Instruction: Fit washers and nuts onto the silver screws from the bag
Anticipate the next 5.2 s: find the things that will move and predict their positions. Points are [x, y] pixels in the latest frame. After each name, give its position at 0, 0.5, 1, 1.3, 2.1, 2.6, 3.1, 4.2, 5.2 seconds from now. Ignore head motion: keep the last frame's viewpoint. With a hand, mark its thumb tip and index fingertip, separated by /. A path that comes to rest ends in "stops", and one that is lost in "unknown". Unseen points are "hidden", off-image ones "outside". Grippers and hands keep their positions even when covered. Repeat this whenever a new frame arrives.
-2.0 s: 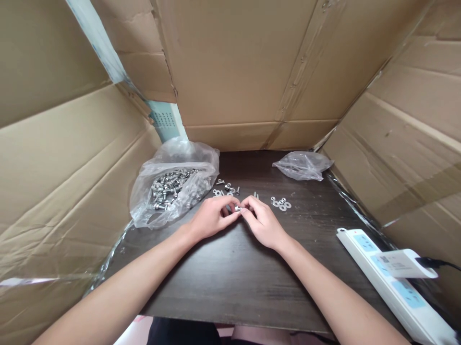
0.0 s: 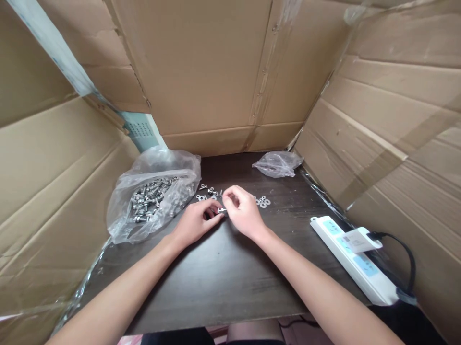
right hand: [224, 200]/[222, 206] [224, 209]/[224, 214] [223, 208]/[228, 219] [223, 208]/[222, 214] stops

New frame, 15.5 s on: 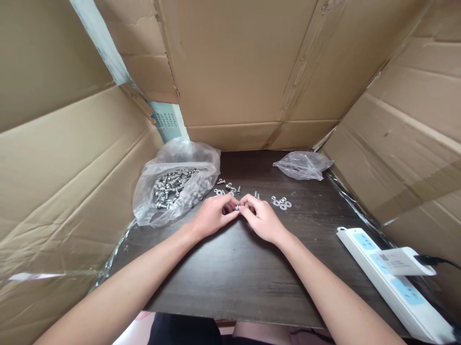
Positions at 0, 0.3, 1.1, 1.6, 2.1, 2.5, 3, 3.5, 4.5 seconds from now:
silver screw with washer and nut: [238, 208] [237, 207] [238, 207] [238, 208] [238, 208] [238, 208] [235, 198] hidden hidden
left hand: [239, 211]/[239, 209] [240, 210]/[240, 209] [239, 211]/[240, 209] [239, 212]/[240, 209] [239, 211]/[240, 209] [239, 210]/[239, 209] [232, 203]/[229, 201] [187, 175]/[179, 174] [227, 200]/[230, 195]
right hand: [240, 207]/[242, 211] [240, 204]/[242, 212] [240, 205]/[243, 214] [240, 205]/[243, 214] [239, 207]/[241, 213] [239, 204]/[244, 214] [240, 202]/[241, 203] [262, 189]/[261, 186] [259, 193]/[256, 191]

